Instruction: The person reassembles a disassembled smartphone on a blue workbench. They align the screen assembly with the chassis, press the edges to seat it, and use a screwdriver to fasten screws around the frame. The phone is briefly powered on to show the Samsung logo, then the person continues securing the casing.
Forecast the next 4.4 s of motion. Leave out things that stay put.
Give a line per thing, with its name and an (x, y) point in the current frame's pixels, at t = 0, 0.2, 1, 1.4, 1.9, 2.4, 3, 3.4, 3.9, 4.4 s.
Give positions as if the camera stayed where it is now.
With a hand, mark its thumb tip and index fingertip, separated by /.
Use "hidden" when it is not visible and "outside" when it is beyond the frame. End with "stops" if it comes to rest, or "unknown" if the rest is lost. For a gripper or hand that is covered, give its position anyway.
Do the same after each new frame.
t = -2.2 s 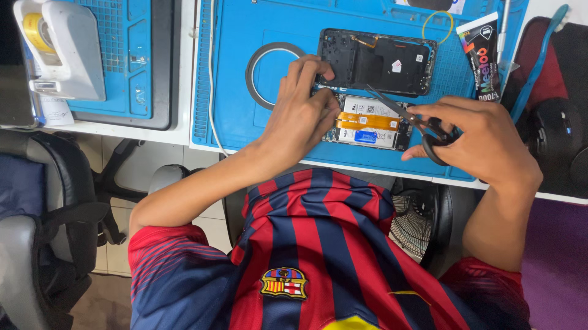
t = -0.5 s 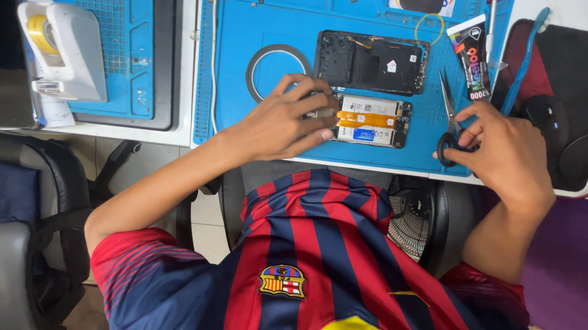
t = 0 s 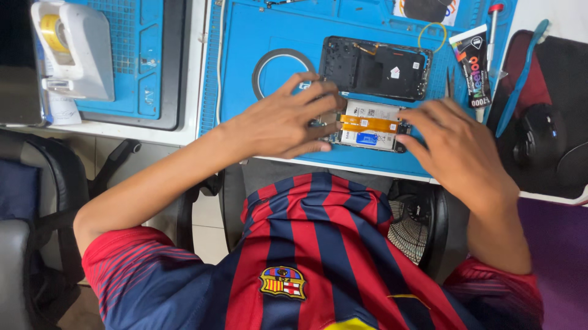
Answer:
smartphone with exposed battery: (362, 124) (357, 124) (359, 126) (360, 125) (358, 123) (364, 104) (364, 103) (366, 102) (368, 101) (376, 101)
left hand: (330, 153)/(337, 126) (315, 152)/(337, 76) (316, 148)/(328, 73) (315, 149)/(327, 66) (318, 147)/(328, 72) (353, 118)/(325, 40) (385, 84)/(348, 32) (387, 83)/(351, 29) (389, 82)/(353, 28) (374, 33)/(357, 28)
right hand: (400, 140)/(405, 115) (361, 118)/(356, 110) (348, 107)/(342, 106) (347, 109)/(344, 103) (354, 157)/(351, 95) (367, 139)/(379, 80) (392, 124)/(376, 79) (396, 122)/(376, 97) (402, 119)/(378, 94) (419, 95)/(346, 82)

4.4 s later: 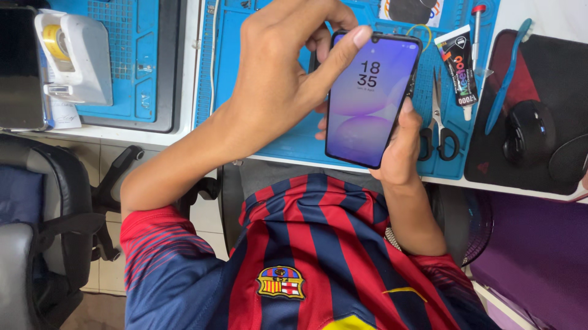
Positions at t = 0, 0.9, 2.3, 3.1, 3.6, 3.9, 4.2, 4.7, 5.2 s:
smartphone with exposed battery: (369, 101) (361, 102) (353, 124) stops
left hand: (363, 34)/(347, 31) (368, 78)/(335, 39) (303, 147)/(329, 110) (310, 149)/(330, 128) (317, 144)/(332, 126) (319, 146)/(333, 127) (318, 141)/(328, 127) (328, 118)/(333, 112) (328, 116)/(337, 107)
right hand: (412, 95)/(342, 84) (397, 109)/(378, 84) (342, 156)/(365, 115) (340, 155)/(366, 114) (340, 156)/(365, 114) (341, 156)/(367, 114) (342, 156)/(367, 113) stops

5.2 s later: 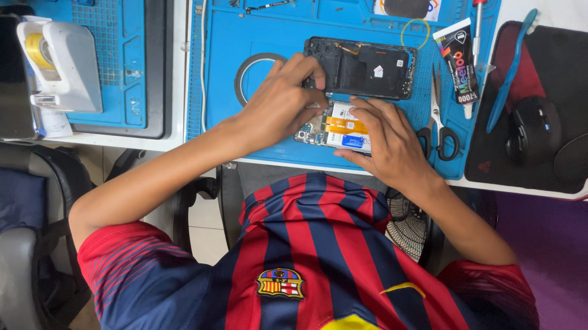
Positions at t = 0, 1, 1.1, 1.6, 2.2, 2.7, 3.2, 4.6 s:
black phone midframe: (360, 68) (360, 68) (360, 68) (355, 65) (362, 66) (363, 64) (374, 56) (353, 100)
left hand: (318, 116)/(327, 107) (315, 116)/(322, 108) (314, 116)/(321, 104) (305, 86)/(314, 33) (298, 80)/(322, 20) (306, 64)/(321, 16) (295, 39)/(310, 11) (309, 147)/(311, 131)
right hand: (336, 155)/(355, 109) (335, 156)/(353, 105) (335, 156)/(353, 105) (375, 101)/(390, 47) (381, 103)/(383, 36) (380, 99)/(381, 31) (409, 58)/(389, 34) (364, 142)/(378, 86)

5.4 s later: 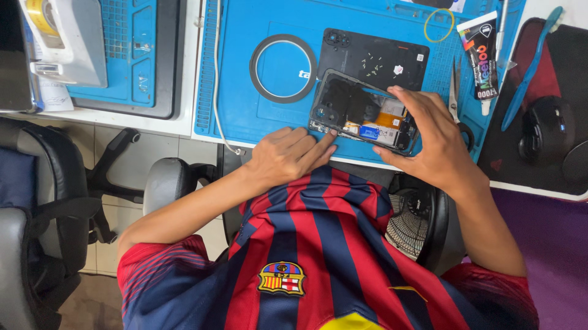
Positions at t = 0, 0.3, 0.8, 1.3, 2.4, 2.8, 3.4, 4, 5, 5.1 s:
smartphone with exposed battery: (362, 124) (362, 124) (362, 123) (360, 122) (362, 121) (362, 121) (361, 116) (363, 127) (368, 133) (370, 135)
black phone midframe: (364, 111) (364, 112) (365, 111) (364, 110) (362, 118) (361, 119) (360, 114) (362, 125) (370, 133) (372, 135)
left hand: (332, 147)/(334, 131) (331, 145)/(332, 130) (331, 145)/(332, 128) (329, 146)/(329, 128) (312, 135)/(335, 76) (307, 140)/(337, 81) (311, 137)/(337, 69) (326, 109)/(328, 95) (341, 134)/(344, 119) (341, 135)/(343, 121)
right hand: (376, 149)/(394, 89) (375, 149)/(393, 89) (376, 151)/(396, 83) (377, 151)/(401, 76) (376, 154)/(391, 86) (378, 161)/(390, 93) (377, 152)/(392, 83) (390, 117)/(388, 105) (368, 141)/(371, 125) (385, 141)/(386, 126)

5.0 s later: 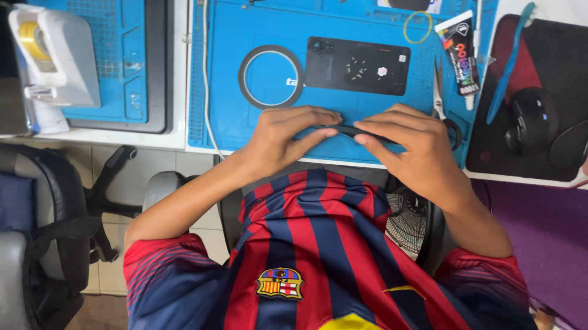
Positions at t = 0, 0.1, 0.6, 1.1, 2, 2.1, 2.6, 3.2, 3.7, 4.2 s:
smartphone with exposed battery: (360, 133) (363, 135) (382, 138) (389, 139) (380, 138) (374, 139) (357, 139) (339, 126) (353, 128) (351, 128)
black phone midframe: (360, 133) (363, 135) (382, 139) (389, 139) (380, 139) (374, 139) (357, 139) (339, 126) (353, 129) (351, 128)
left hand: (332, 136)/(334, 121) (332, 137)/(333, 123) (366, 143)/(366, 129) (384, 146)/(378, 133) (371, 144)/(375, 118) (374, 145)/(376, 127) (346, 139)/(344, 128) (346, 132)/(340, 118) (348, 133)/(357, 118) (320, 125)/(320, 116)
right hand: (359, 141)/(361, 125) (376, 141)/(376, 126) (398, 143)/(396, 130) (415, 143)/(408, 133) (406, 138)/(408, 124) (399, 140)/(401, 125) (382, 137)/(385, 123) (370, 129)/(373, 118) (366, 125)/(372, 117) (376, 135)/(383, 123)

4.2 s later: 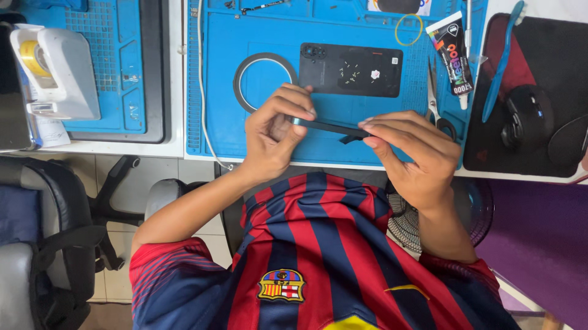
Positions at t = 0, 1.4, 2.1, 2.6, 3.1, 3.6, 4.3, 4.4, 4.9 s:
smartphone with exposed battery: (340, 129) (373, 137) (376, 144) (366, 140) (383, 149) (380, 113) (348, 78) (345, 84) (333, 104)
black phone midframe: (340, 129) (373, 139) (376, 148) (368, 164) (383, 150) (384, 106) (348, 73) (343, 79) (331, 101)
left hand: (309, 127)/(309, 118) (359, 145)/(349, 139) (362, 153)/(360, 141) (352, 152)/(353, 145) (350, 146)/(360, 135) (348, 118)/(362, 106) (354, 117)/(336, 76) (356, 127)/(334, 57) (342, 143)/(300, 37)
right hand: (365, 135)/(371, 123) (388, 150)/(388, 129) (397, 160)/(396, 141) (412, 165)/(407, 140) (421, 149)/(427, 133) (415, 113)/(413, 94) (347, 144)/(385, 71) (356, 147)/(390, 65) (361, 160)/(392, 70)

